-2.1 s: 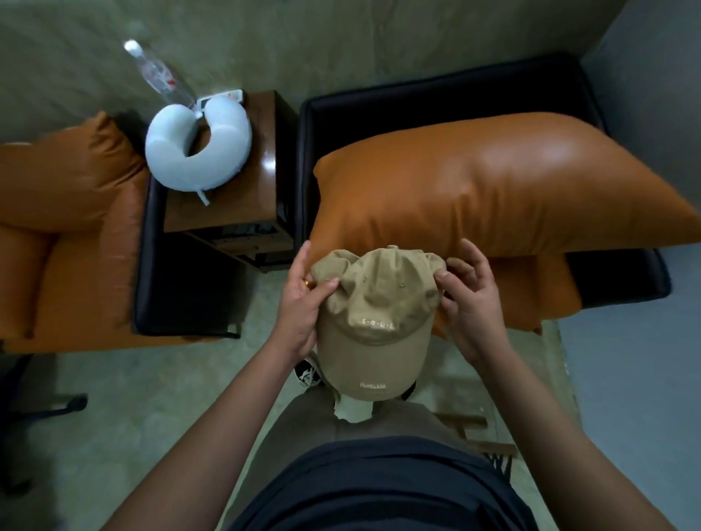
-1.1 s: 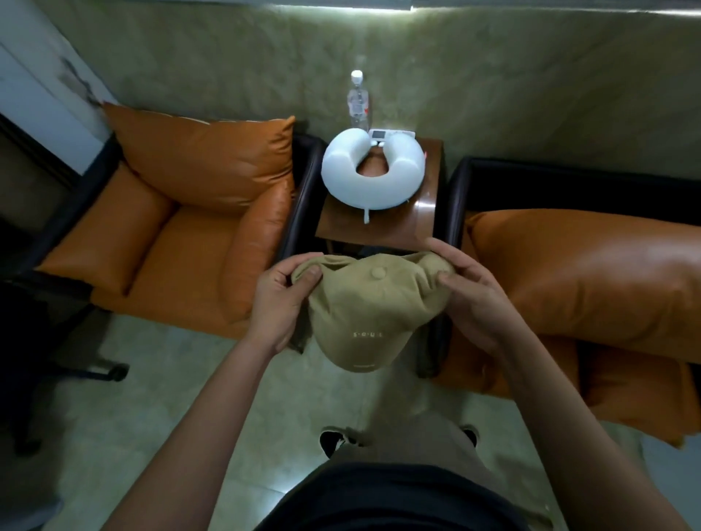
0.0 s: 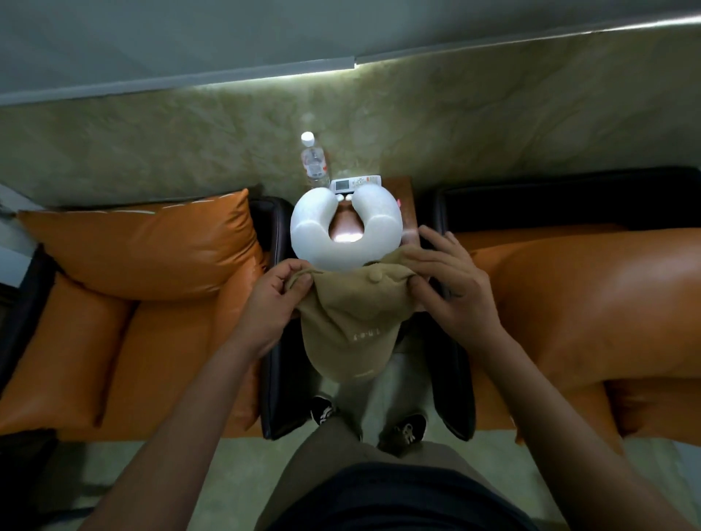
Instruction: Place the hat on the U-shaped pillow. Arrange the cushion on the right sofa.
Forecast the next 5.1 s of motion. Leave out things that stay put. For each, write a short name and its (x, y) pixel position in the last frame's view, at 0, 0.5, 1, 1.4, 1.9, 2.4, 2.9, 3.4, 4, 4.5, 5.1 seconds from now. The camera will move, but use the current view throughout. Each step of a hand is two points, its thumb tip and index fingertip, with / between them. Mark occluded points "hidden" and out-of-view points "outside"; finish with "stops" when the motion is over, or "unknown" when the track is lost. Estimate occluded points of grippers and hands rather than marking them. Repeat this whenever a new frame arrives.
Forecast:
khaki baseball cap: (353, 315) (349, 285) (311, 280) (336, 253) (341, 229) (345, 215) (343, 210) stops
left hand: (313, 276)/(316, 274) (331, 256)/(336, 237) (301, 214)/(304, 182) (311, 192)/(317, 171) (325, 184)/(329, 183) (333, 173)/(335, 167) (327, 206)/(308, 192) (331, 237)/(323, 209) (381, 305)/(391, 286) (553, 386)/(557, 358) (662, 361)/(667, 332)
right hand: (411, 278)/(401, 267) (380, 226)/(372, 224) (346, 230)/(368, 182) (371, 203)/(372, 162) (365, 187)/(367, 168) (364, 176)/(368, 167) (353, 203)/(377, 186) (358, 220)/(377, 197) (401, 281)/(428, 257) (612, 404)/(652, 377) (699, 360)/outside

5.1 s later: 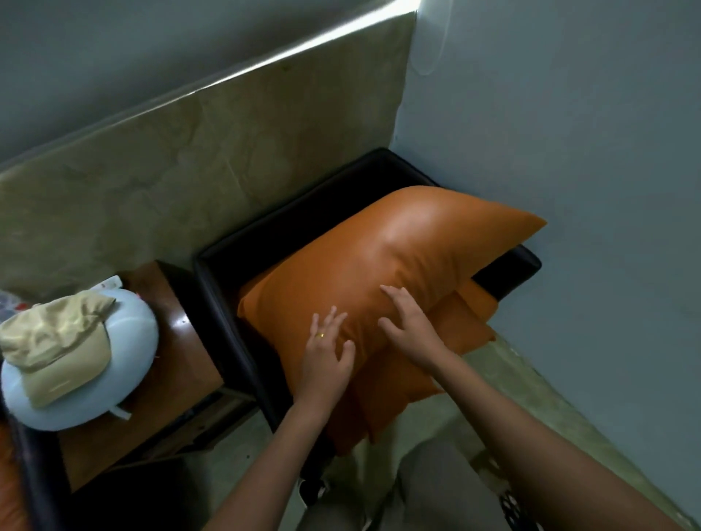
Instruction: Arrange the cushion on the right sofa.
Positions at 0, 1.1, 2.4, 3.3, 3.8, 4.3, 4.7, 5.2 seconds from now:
large orange leather cushion: (378, 268) (371, 284) (401, 291) (347, 244) (329, 234) (322, 230) (334, 235) (334, 232)
left hand: (351, 338)/(347, 310) (368, 294)/(345, 284) (396, 308)/(372, 292) (322, 250)/(300, 240) (299, 220)/(278, 211) (290, 207)/(273, 200) (299, 218)/(279, 208) (306, 214)/(290, 204)
right hand: (379, 317)/(381, 285) (393, 285)/(381, 263) (430, 291)/(429, 259) (368, 245)/(363, 215) (344, 218)/(342, 191) (330, 198)/(327, 177) (335, 205)/(331, 188) (324, 204)/(316, 191)

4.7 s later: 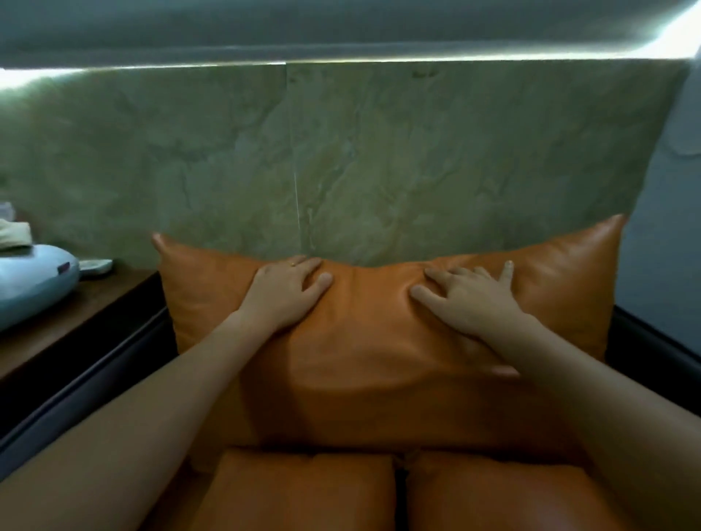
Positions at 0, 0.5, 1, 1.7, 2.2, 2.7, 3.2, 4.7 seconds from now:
large orange leather cushion: (389, 350) (393, 349) (396, 351) (391, 354) (393, 361) (388, 372) (389, 405) (389, 405)
small orange leather cushion: (301, 495) (301, 495) (301, 495) (301, 495) (301, 495) (301, 495) outside outside
left hand: (330, 270)/(319, 256) (353, 281)/(343, 262) (288, 289)/(277, 265) (237, 281)/(211, 265) (303, 418)/(223, 346) (286, 430)/(227, 361) outside unknown
right hand: (413, 285)/(427, 268) (395, 281)/(398, 265) (463, 283)/(474, 260) (524, 296)/(550, 271) (431, 401)/(506, 346) (442, 422)/(494, 367) outside unknown

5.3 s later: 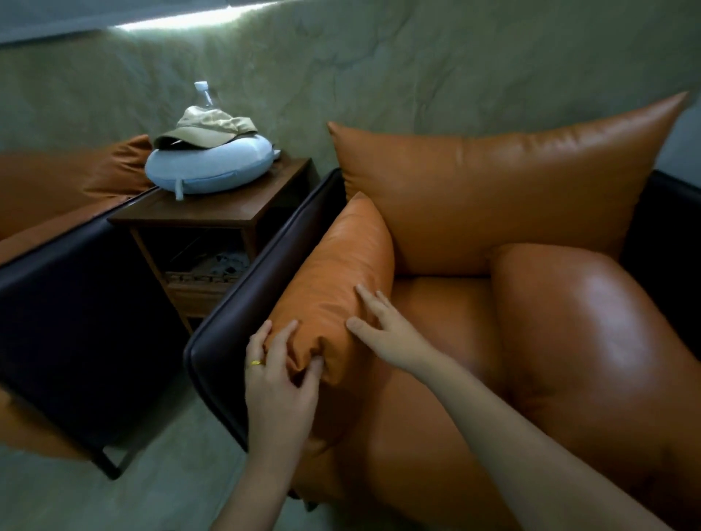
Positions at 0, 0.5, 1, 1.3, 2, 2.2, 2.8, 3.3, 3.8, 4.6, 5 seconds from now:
large orange leather cushion: (498, 197) (498, 197) (498, 197) (498, 197) (498, 197) (498, 197) (498, 197) (478, 200) (477, 202) (492, 191) (487, 191)
small orange leather cushion: (592, 350) (636, 379) outside outside outside outside (684, 355) stops
left hand: (322, 358)/(297, 323) (547, 373)/(495, 343) outside/(665, 291) outside outside outside (614, 304)/(600, 265) (472, 149)/(463, 137) (387, 135)/(373, 142) (422, 182)/(411, 161) (469, 243)/(461, 211)
right hand: (346, 318)/(356, 281) (580, 348)/(575, 307) outside outside outside outside (660, 277)/(665, 238) (489, 157)/(491, 139) (603, 122)/(610, 121) (611, 171)/(637, 153) (489, 228)/(498, 198)

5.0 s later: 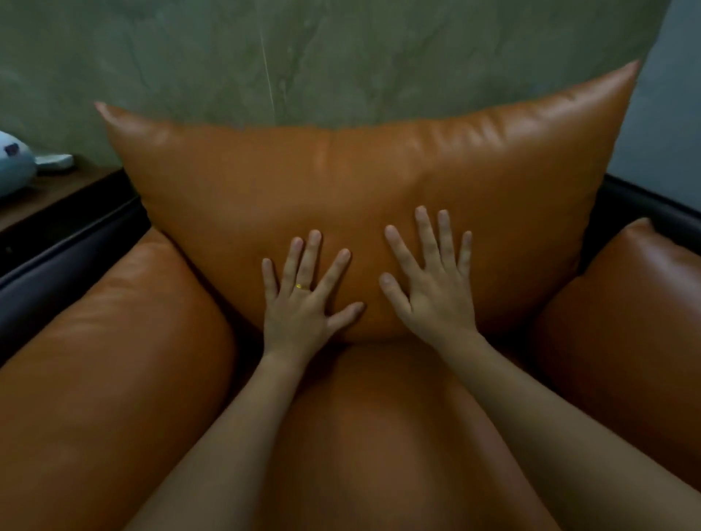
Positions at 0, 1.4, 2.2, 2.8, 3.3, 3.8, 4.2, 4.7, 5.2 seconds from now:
large orange leather cushion: (367, 219) (402, 233) stops
small orange leather cushion: (109, 383) (15, 502) (94, 484) (30, 520) outside outside (40, 438) outside (217, 513)
left hand: (357, 299)/(339, 249) (148, 446)/(109, 342) outside unknown
right hand: (384, 275)/(392, 226) (252, 381)/(241, 323) (65, 341)/(62, 313) (87, 335)/(139, 291) outside outside/(3, 514) (39, 496)/(103, 406) outside/(104, 491) outside/(426, 463)

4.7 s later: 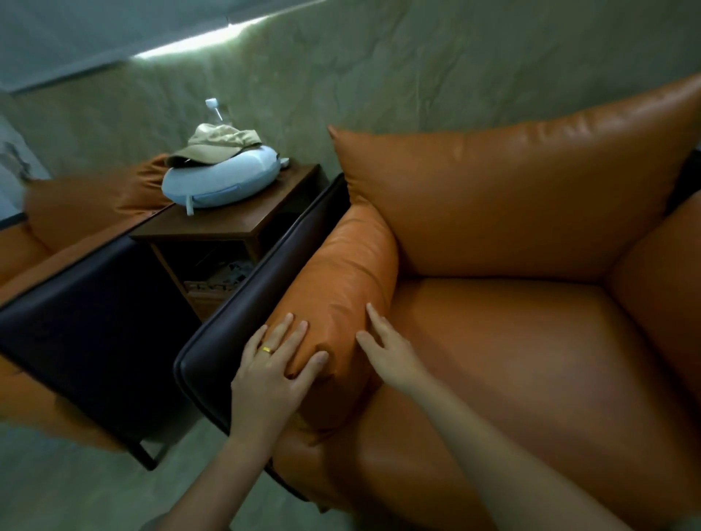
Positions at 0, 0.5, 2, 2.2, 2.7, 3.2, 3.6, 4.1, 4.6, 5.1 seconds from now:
small orange leather cushion: (334, 301) (392, 298) stops
small orange leather cushion: (663, 285) (663, 285) outside outside outside outside outside outside outside hidden
left hand: (322, 354)/(304, 322) (430, 337)/(404, 303) outside outside outside outside outside outside outside unknown
right hand: (356, 328)/(369, 301) (517, 324)/(523, 290) outside outside outside outside outside outside outside unknown

